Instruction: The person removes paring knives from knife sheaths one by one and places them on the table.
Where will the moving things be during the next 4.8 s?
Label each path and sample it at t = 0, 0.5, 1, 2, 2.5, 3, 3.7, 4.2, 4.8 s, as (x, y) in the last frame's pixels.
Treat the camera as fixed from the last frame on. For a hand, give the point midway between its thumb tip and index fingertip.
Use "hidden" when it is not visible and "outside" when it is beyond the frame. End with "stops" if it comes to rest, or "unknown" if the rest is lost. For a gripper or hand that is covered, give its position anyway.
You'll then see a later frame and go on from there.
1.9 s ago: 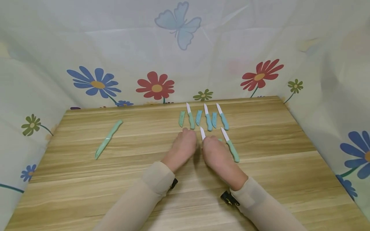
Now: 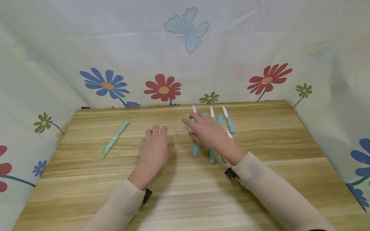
green paring knife: (119, 133) (119, 133) (119, 133) (116, 136) (118, 139) (121, 139) (128, 135) (136, 129) (153, 125)
green knife sheath: (109, 147) (109, 147) (109, 145) (111, 142) (115, 142) (117, 143) (122, 139) (133, 134) (146, 127)
left hand: (166, 136) (141, 136) (121, 137) (110, 145) (111, 142) (113, 142) (118, 138) (128, 131) (143, 127)
right hand: (183, 127) (164, 123) (145, 123) (119, 130) (120, 135) (123, 135) (130, 131) (141, 126) (157, 123)

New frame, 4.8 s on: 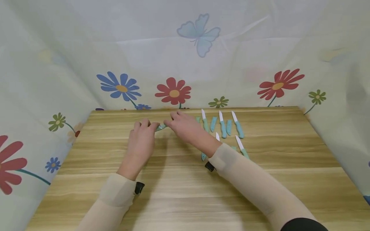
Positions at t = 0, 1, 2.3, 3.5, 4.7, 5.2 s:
green paring knife: (163, 126) (192, 128) (202, 129) stops
green knife sheath: (157, 129) (183, 129) (193, 131) (192, 131) stops
left hand: (153, 129) (178, 129) (188, 129) (187, 130) stops
right hand: (167, 125) (194, 128) (204, 129) stops

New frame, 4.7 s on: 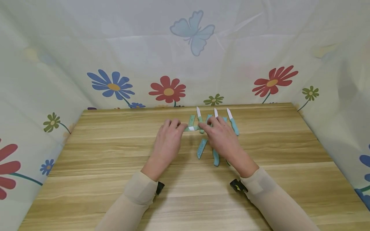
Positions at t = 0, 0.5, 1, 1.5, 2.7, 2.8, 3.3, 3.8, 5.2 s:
green paring knife: (197, 128) (197, 127) (198, 128) (198, 127) (200, 125) (200, 126) (201, 125) (203, 123) (196, 118)
green knife sheath: (185, 130) (185, 129) (184, 129) (183, 129) (181, 127) (181, 128) (180, 127) (178, 126) (169, 120)
left hand: (180, 128) (180, 128) (180, 128) (179, 128) (176, 127) (176, 127) (175, 127) (172, 126) (162, 123)
right hand: (199, 128) (200, 127) (201, 127) (202, 127) (203, 125) (203, 125) (204, 125) (206, 123) (197, 120)

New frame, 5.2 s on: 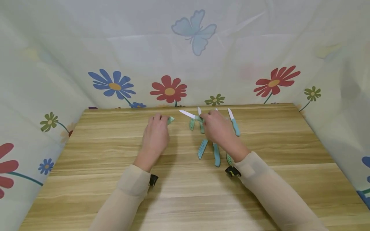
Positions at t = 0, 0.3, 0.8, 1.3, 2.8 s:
green paring knife: (197, 118) (193, 117) (186, 119) (180, 119) (180, 122)
right hand: (198, 120) (192, 118) (187, 123) (181, 123) (179, 126)

